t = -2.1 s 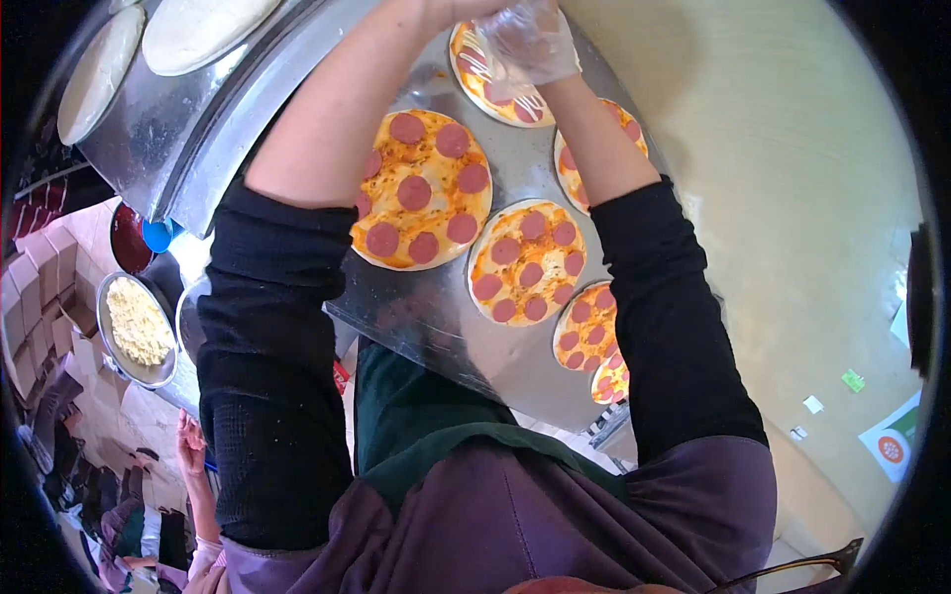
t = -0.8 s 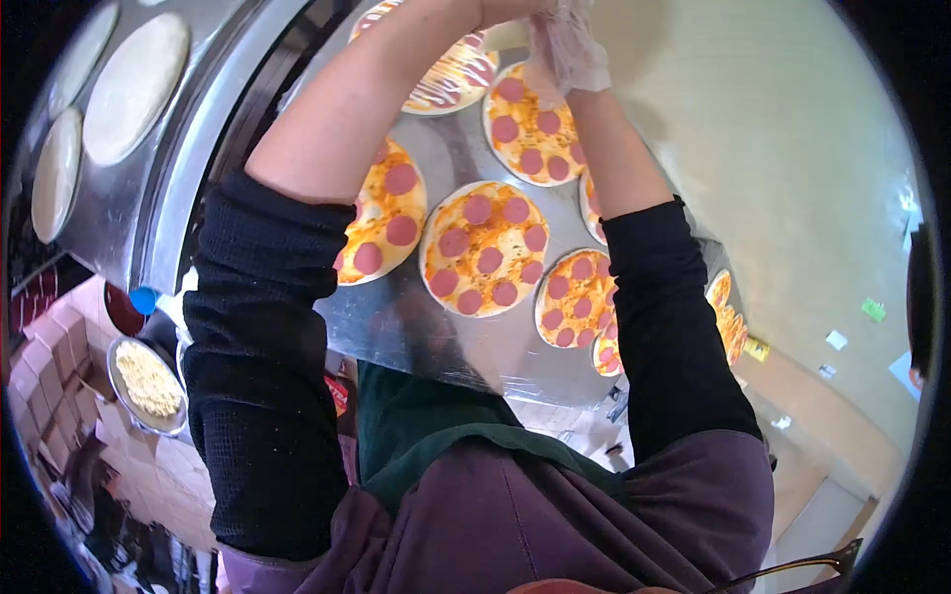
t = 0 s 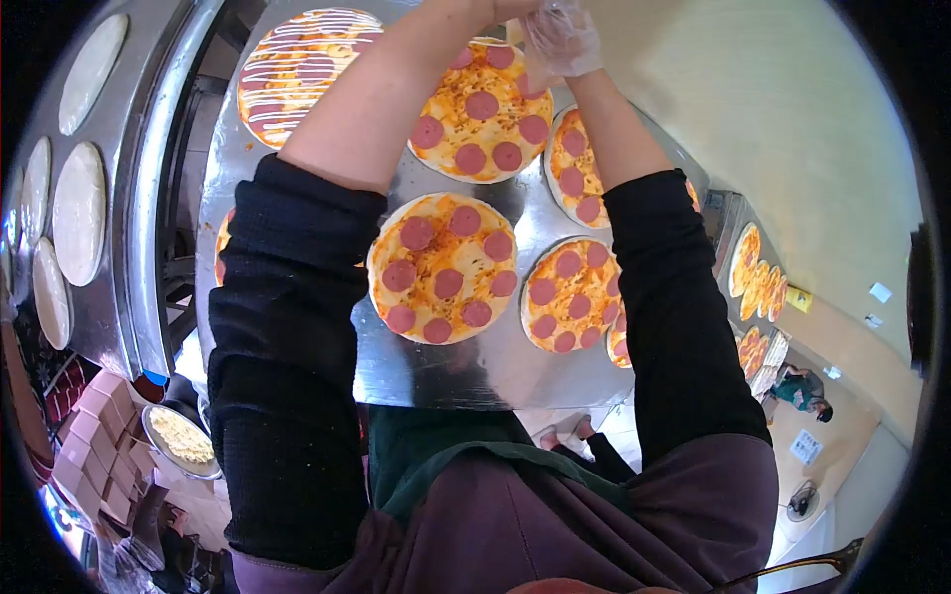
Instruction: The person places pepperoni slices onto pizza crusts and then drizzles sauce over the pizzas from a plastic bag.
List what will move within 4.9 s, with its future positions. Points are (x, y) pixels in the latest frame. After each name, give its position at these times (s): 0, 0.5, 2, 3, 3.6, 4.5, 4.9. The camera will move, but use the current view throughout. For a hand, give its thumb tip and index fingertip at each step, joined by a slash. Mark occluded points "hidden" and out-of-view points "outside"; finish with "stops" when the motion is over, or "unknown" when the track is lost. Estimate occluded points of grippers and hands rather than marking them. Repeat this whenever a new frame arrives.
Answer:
clear plastic bag of white sauce: (532, 21) hidden (522, 30) (462, 42) (543, 59) (408, 63) (539, 69)

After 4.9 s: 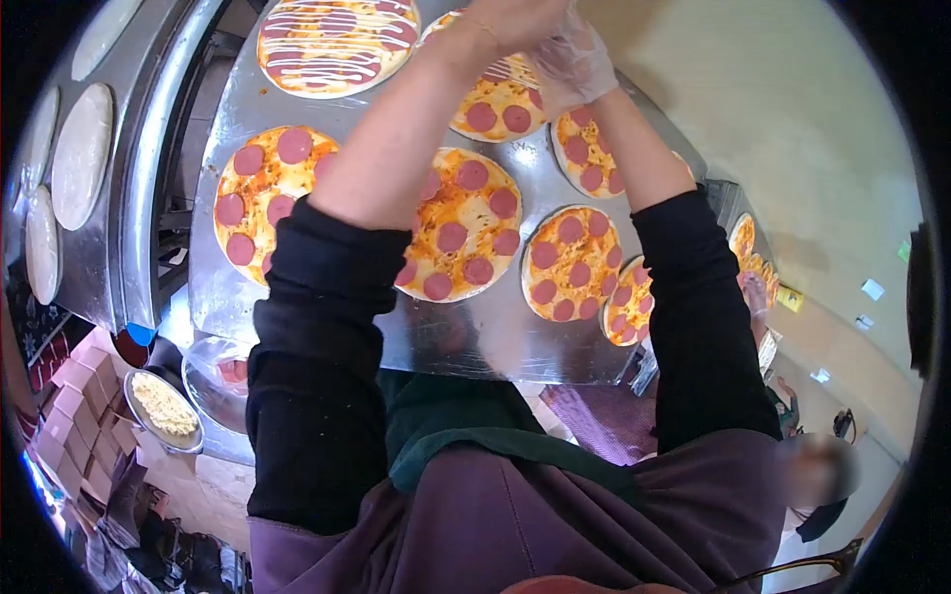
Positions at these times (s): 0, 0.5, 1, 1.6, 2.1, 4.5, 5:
clear plastic bag of white sauce: (556, 33) (546, 36) (462, 29) (458, 42) (446, 51) (669, 113) (641, 90)
left hand: outside outside outside outside outside (736, 87)/(735, 90) (716, 61)/(712, 67)
right hand: (526, 10)/outside (541, 23)/(519, 3) (464, 19)/(445, 10) (442, 48)/(420, 30) (426, 52)/(413, 31) (656, 87)/(669, 63) (633, 79)/(644, 47)

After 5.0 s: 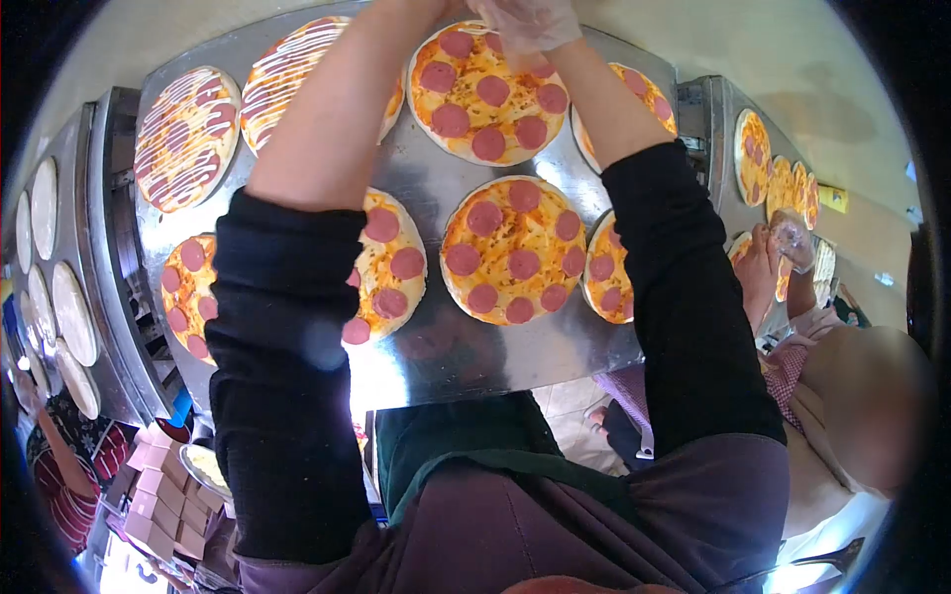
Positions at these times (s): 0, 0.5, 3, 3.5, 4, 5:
clear plastic bag of white sauce: (483, 9) (457, 4) (507, 22) (565, 29) (447, 41) (466, 59)
right hand: (487, 1)/outside outside (473, 31)/(460, 31) (533, 41)/(519, 42) (428, 41)/(411, 38) (433, 73)/(420, 61)

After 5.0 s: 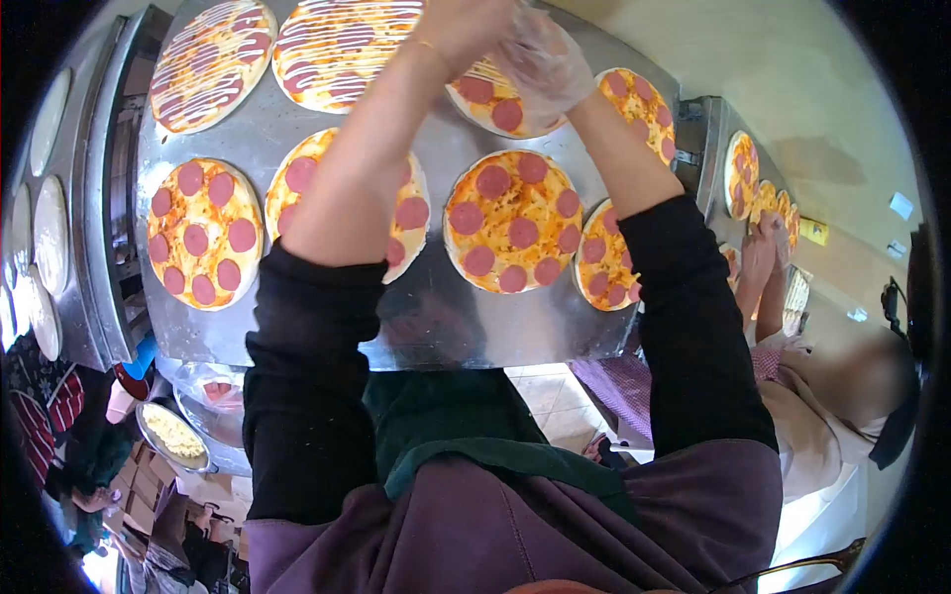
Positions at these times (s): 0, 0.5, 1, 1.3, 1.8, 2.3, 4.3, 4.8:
clear plastic bag of white sauce: (513, 30) (566, 24) (551, 31) (488, 32) (513, 28) (529, 27) (727, 115) (717, 108)
left hand: outside outside outside outside outside (517, 1)/outside (759, 94)/(752, 96) (757, 88)/(754, 86)
right hand: (475, 39)/(464, 27) (542, 51)/(515, 32) (510, 71)/(496, 42) (458, 57)/(447, 41) (490, 66)/(478, 49) (492, 78)/(477, 55) (669, 72)/(679, 55) (685, 99)/(692, 77)

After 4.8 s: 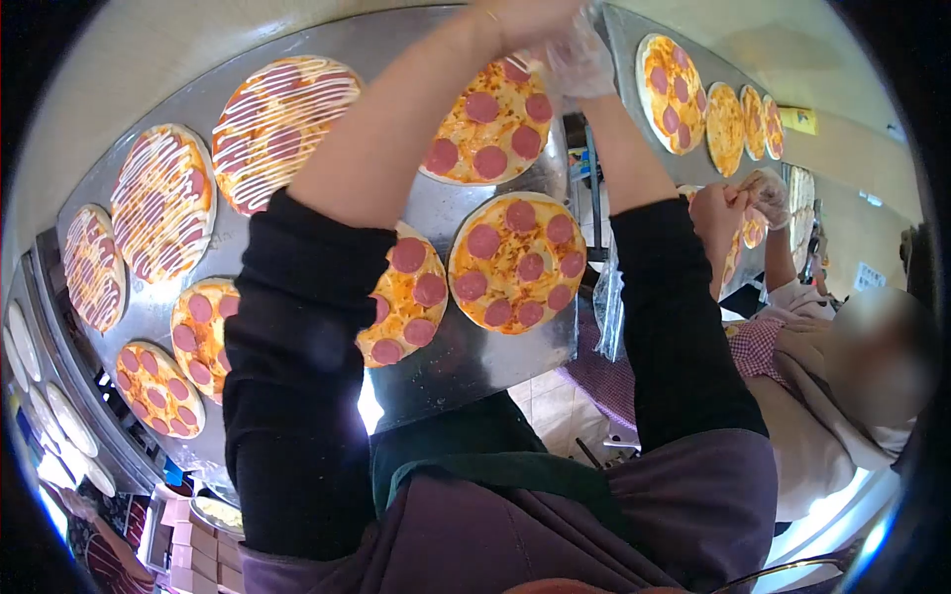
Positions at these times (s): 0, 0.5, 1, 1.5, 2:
clear plastic bag of white sauce: (572, 24) (487, 23) (478, 18) (599, 25) (518, 17)
right hand: (534, 30)/outside (489, 1)/outside outside (543, 52)/(534, 23) (483, 40)/(481, 23)

